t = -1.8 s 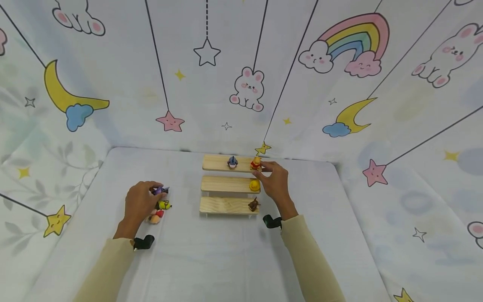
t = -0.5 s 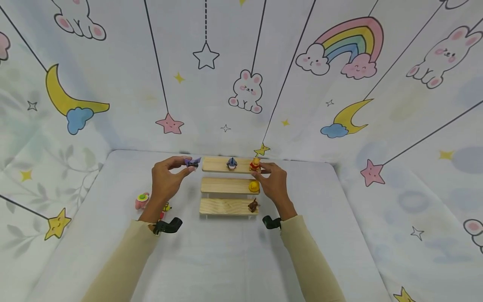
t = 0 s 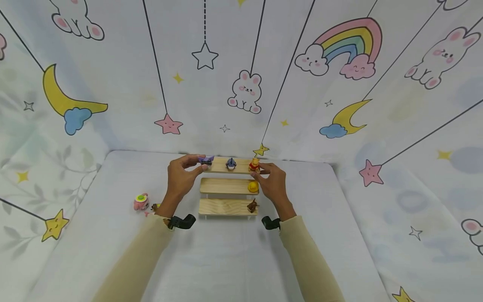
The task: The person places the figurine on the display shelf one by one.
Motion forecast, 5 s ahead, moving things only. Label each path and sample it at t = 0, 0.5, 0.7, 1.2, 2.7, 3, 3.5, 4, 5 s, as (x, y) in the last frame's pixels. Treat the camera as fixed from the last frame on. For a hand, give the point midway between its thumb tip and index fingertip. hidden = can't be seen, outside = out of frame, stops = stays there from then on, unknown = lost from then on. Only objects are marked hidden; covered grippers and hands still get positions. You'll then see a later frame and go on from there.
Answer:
pink figurine with green and white hat: (141, 202) (141, 202) (141, 202) (141, 202) (141, 202) (141, 202) (140, 200) (140, 193) (167, 185)
left hand: (207, 161) (211, 163) (212, 163) (212, 162) (146, 191) (142, 197) (142, 199) (141, 192) (168, 182)

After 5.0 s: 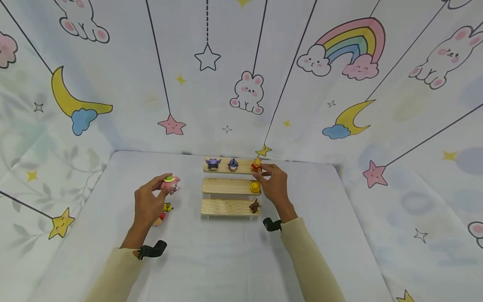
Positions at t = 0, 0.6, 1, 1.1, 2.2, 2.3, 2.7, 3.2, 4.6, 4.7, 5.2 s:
pink figurine with green and white hat: (170, 185) (190, 183) (203, 182) (207, 182) (233, 184) stops
left hand: (171, 182) (192, 180) (207, 179) (210, 179) (237, 182) (238, 182) (240, 182) (239, 181) (193, 189) (188, 190) (170, 197)

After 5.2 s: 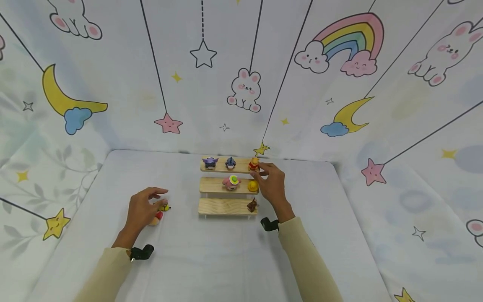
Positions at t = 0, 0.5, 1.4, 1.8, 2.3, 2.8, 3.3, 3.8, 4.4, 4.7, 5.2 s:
yellow-green and brown figurine: (164, 208) (164, 208) (159, 204) (163, 205) (169, 199) (175, 193) (186, 188) (198, 184) (207, 182) stops
left hand: (167, 197) (165, 202) (164, 206) (165, 201) (171, 197) (179, 190) (189, 185) (202, 182) (211, 180) stops

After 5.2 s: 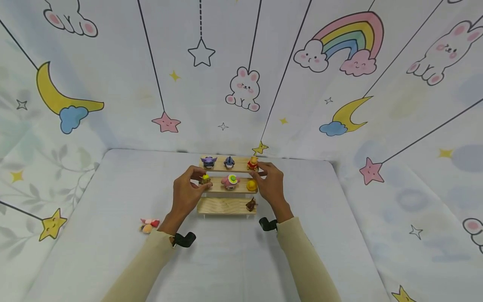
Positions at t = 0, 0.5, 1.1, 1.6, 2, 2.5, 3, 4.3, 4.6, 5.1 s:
left hand: (209, 178) (208, 177) (209, 180) (209, 179) (210, 179) (210, 180) (211, 180) (194, 182) (184, 185) (167, 191)

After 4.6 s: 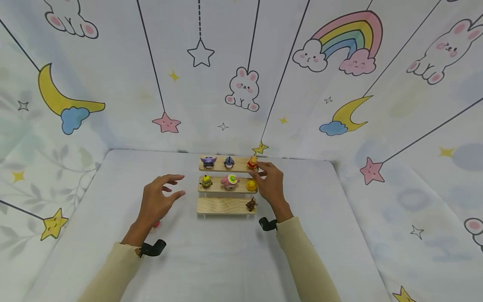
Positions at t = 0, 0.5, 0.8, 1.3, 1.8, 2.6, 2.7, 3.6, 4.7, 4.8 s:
pink piglet figurine with red heart: (156, 224) (156, 224) (156, 224) (156, 224) (156, 224) (150, 220) (150, 218) (149, 209) (148, 203) (148, 203)
left hand: (184, 185) (167, 190) (157, 194) (147, 208) (152, 220) (149, 216) (147, 214) (146, 208) (148, 204) (148, 203)

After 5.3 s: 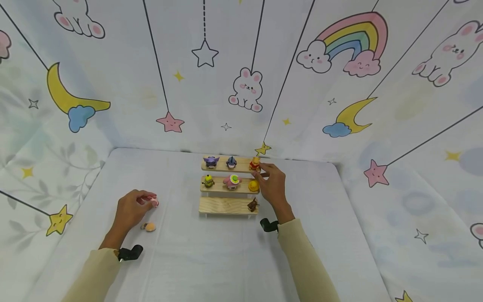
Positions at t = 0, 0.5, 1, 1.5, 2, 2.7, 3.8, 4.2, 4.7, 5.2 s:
pink piglet figurine with red heart: (152, 201) (159, 196) (175, 195) (192, 198) (208, 201) (225, 203) (231, 202) stops
left hand: (155, 200) (162, 196) (180, 195) (197, 197) (214, 201) (231, 203) (235, 202) (232, 203) (216, 205) (196, 209)

